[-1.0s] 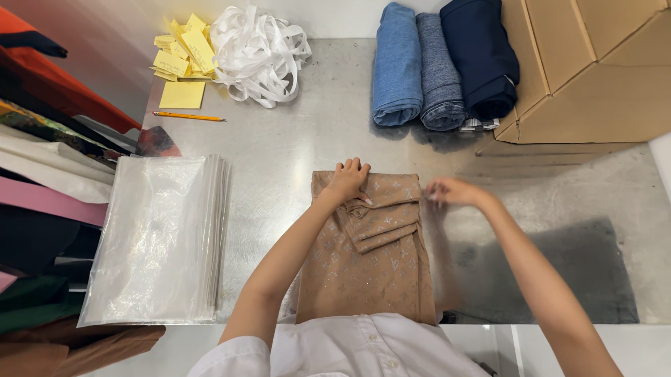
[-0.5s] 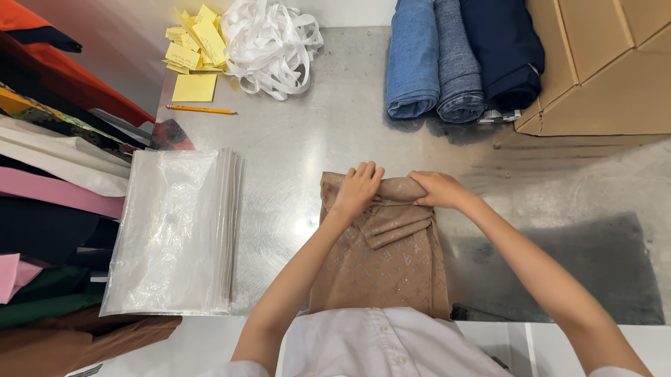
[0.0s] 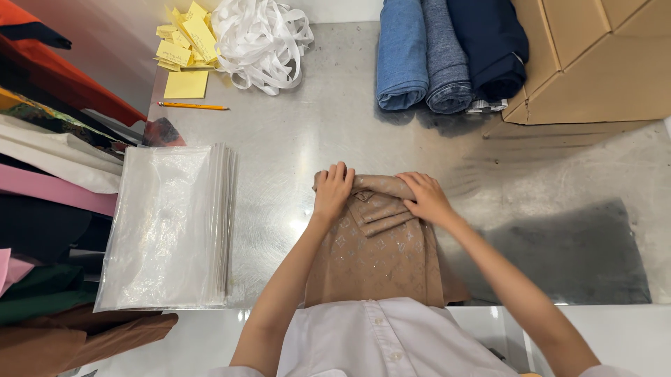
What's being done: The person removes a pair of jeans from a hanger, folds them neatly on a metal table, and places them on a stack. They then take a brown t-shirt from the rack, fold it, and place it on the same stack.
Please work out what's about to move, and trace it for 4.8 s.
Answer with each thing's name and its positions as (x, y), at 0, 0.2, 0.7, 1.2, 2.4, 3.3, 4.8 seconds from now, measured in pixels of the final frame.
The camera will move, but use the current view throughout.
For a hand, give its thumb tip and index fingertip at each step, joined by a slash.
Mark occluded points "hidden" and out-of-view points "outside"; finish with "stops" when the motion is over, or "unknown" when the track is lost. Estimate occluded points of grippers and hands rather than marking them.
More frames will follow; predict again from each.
left hand: (345, 179)/(348, 178) (357, 195)/(357, 187) (367, 198)/(359, 175) (359, 206)/(361, 173) (354, 195)/(351, 166) (357, 201)/(351, 172) (348, 182)/(344, 167)
right hand: (406, 204)/(397, 176) (397, 207)/(393, 181) (396, 198)/(393, 182) (405, 203)/(399, 182) (406, 189)/(397, 165) (398, 191)/(393, 174) (380, 185)/(378, 170)

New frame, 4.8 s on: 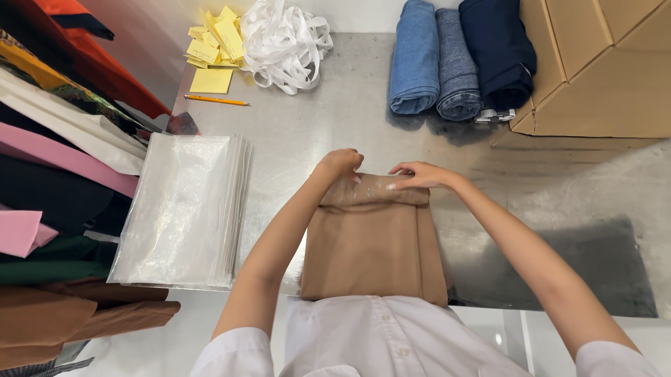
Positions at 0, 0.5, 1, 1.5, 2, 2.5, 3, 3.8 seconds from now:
brown t-shirt: (373, 239) (375, 240) (373, 241) (373, 240) (372, 225) (375, 224) (373, 208) (375, 196)
left hand: (357, 185)/(355, 170) (358, 209)/(366, 175) (362, 192)/(368, 178) (372, 207)/(367, 174) (364, 173)/(363, 172) (382, 206)/(374, 175) (356, 187)/(358, 160) (359, 192)/(363, 172)
right hand: (389, 189)/(389, 175) (395, 207)/(391, 179) (393, 206)/(393, 179) (394, 200)/(392, 177) (406, 197)/(405, 165) (403, 203)/(401, 170) (390, 191)/(381, 162) (391, 186)/(386, 155)

